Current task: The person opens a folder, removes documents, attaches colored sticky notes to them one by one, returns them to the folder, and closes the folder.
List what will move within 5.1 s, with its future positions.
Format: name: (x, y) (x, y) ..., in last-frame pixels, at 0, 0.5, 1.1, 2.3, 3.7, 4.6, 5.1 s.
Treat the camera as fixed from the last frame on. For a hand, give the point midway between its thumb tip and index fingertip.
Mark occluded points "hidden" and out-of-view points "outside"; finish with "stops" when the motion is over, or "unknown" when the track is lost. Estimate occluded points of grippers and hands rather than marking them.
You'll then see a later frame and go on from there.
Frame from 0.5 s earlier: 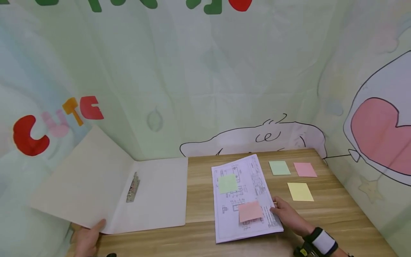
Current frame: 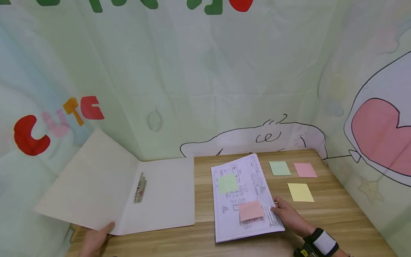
white clip folder: (128, 191) (139, 191) (151, 191) (178, 192) (197, 194) (201, 195) (201, 195)

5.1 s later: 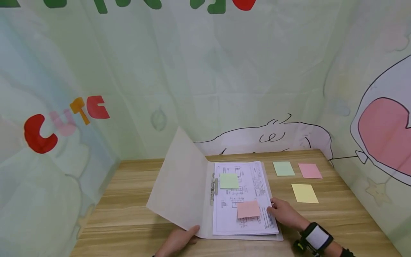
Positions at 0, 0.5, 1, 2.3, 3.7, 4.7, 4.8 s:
left hand: (190, 225) (192, 247) (215, 228) (197, 188) (206, 172) (206, 174) (206, 176)
right hand: (258, 205) (258, 208) (252, 212) (246, 213) stops

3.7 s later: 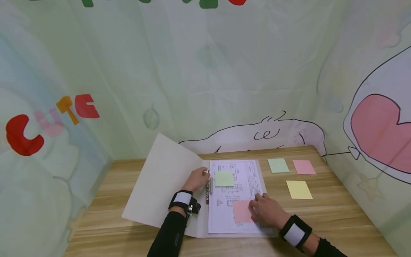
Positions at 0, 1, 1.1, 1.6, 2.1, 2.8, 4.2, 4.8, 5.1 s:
left hand: (201, 171) (201, 173) (201, 175) (201, 187) (200, 193) (200, 200) (204, 206) (209, 231) (202, 242)

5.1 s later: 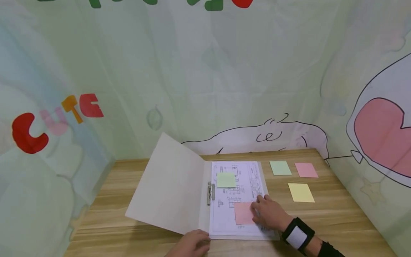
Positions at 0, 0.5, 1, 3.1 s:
white clip folder: (200, 195) (200, 195) (200, 194) (240, 193)
left hand: (203, 243) (172, 236) (175, 215) (218, 221)

